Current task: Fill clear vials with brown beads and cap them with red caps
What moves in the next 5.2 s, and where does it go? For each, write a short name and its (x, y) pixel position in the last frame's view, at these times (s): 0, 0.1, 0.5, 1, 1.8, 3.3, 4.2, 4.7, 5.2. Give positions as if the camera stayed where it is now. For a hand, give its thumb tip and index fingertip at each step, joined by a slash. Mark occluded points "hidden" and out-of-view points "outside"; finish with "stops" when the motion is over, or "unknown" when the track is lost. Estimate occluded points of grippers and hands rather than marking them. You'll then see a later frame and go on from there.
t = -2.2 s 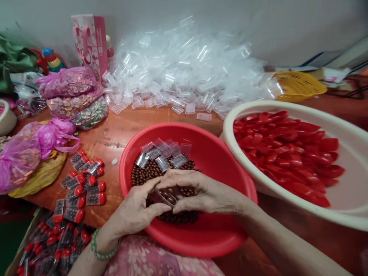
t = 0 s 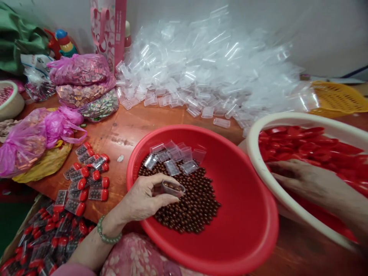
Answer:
clear plastic vial: (172, 189) (173, 188) (164, 186) (171, 190) (165, 189) (167, 191) (159, 195) (156, 196) hidden
red cap: hidden (272, 164) (244, 173) (194, 188) (185, 188) (170, 183) hidden hidden hidden
left hand: (181, 199)/(183, 189) (181, 201)/(183, 189) (179, 192)/(174, 187) (196, 201)/(194, 183) (185, 195)/(189, 189) (191, 205)/(189, 201) (160, 166)/(161, 164) (151, 180)/(146, 173) unknown

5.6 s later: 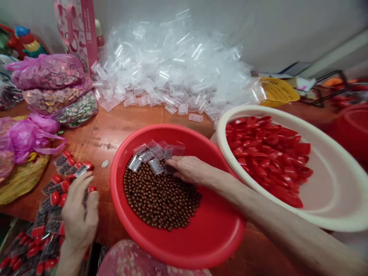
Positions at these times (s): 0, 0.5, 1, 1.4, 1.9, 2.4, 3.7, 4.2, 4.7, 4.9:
clear plastic vial: (170, 166) (163, 180) (153, 198) (159, 195) (161, 204) (151, 199) hidden hidden hidden (154, 217)
red cap: hidden hidden hidden hidden hidden hidden hidden hidden (201, 230) (203, 243)
left hand: (94, 192)/(93, 178) (140, 189)/(143, 181) (139, 194)/(145, 181) (168, 208)/(166, 177) (167, 212)/(173, 204) (160, 209)/(167, 204) unknown
right hand: (178, 171)/(171, 168) (174, 174)/(171, 178) (158, 209)/(149, 198) (161, 216)/(153, 212) (168, 218)/(166, 207) (155, 213)/(161, 207) (269, 149)/(268, 143) (225, 182)/(212, 167) (196, 238)/(185, 219) (198, 248)/(203, 229)

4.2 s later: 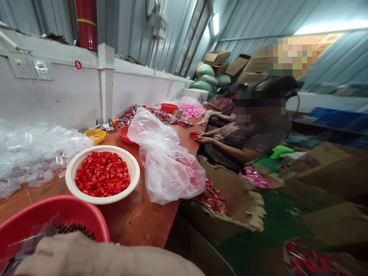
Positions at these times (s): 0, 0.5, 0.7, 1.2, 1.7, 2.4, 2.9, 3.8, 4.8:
right hand: (41, 262)/(35, 256) outside outside outside outside outside outside outside outside

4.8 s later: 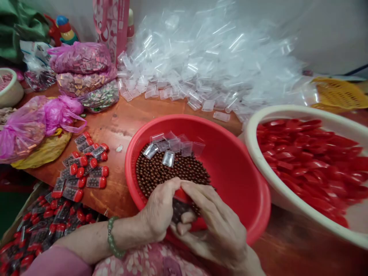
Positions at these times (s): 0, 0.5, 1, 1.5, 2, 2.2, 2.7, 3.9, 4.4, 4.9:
clear plastic vial: (179, 209) (140, 204) (106, 196) (76, 190) stops
red cap: (182, 195) (142, 189) (113, 192) (85, 194) stops
clear plastic vial: (168, 159) (168, 159) (168, 159) (170, 161) (172, 162) hidden hidden (170, 161) (174, 165) (169, 163)
left hand: (178, 178)/(200, 202) (113, 182)/(127, 173) (101, 172)/(107, 159) (158, 154)/(156, 155) (161, 157)/(159, 158) (161, 158)/(158, 160) (163, 152)/(166, 155) (181, 169)/(175, 162) (180, 169)/(180, 165) (178, 171)/(180, 166)
right hand: (182, 212)/(181, 184) (179, 219)/(174, 196) (321, 160)/(304, 160) (174, 161)/(164, 157) (174, 171)/(167, 160) (184, 169)/(178, 163) (158, 198)/(153, 188) unknown

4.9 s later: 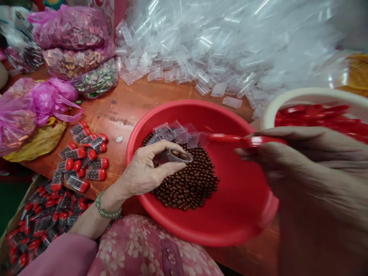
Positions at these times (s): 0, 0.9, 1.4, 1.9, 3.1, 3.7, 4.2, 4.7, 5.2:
clear plastic vial: (177, 156) (163, 152) (169, 158) (172, 162) (174, 174) (173, 171) (168, 170) (169, 167) (167, 164)
red cap: (262, 142) (197, 166) (195, 166) (208, 155) (216, 152) (189, 167) (176, 162) (177, 160) (174, 157)
left hand: (189, 167)/(190, 161) (178, 157)/(174, 150) (185, 168)/(180, 158) (186, 171)/(185, 164) (189, 182)/(191, 175) (195, 184)/(197, 175) (188, 179)/(193, 173) (181, 176)/(184, 173) (186, 175)/(186, 171)
right hand: (250, 145)/(255, 138) (196, 174)/(201, 167) (185, 172)/(188, 155) (208, 157)/(210, 149) (213, 157)/(226, 147) (191, 174)/(199, 165) (179, 173)/(181, 167) (183, 165)/(176, 160) (172, 176)/(169, 151)

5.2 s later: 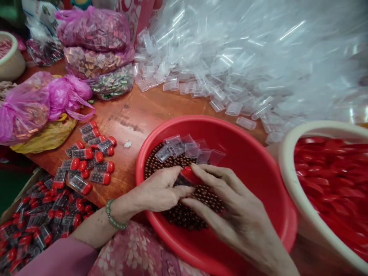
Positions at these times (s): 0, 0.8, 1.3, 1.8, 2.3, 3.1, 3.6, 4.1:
clear plastic vial: (183, 180) (186, 200) (170, 211) hidden hidden hidden hidden hidden
red cap: (189, 172) (193, 186) (181, 193) hidden hidden hidden hidden hidden
clear plastic vial: (204, 156) (204, 156) (204, 156) (204, 150) (205, 158) (194, 177) (181, 198) (183, 196)
left hand: (200, 194)/(200, 189) (191, 176)/(194, 186) (171, 185)/(181, 206) (84, 169)/(81, 166) (164, 185)/(167, 181) (168, 186)/(169, 189) (176, 202)/(180, 165) (188, 204)/(190, 172)
right hand: (185, 193)/(187, 167) (174, 199)/(190, 179) (178, 217)/(179, 191) (198, 155)/(210, 152) (208, 163)/(206, 158) (183, 198)/(176, 198) (185, 208)/(169, 192) (192, 208)/(177, 192)

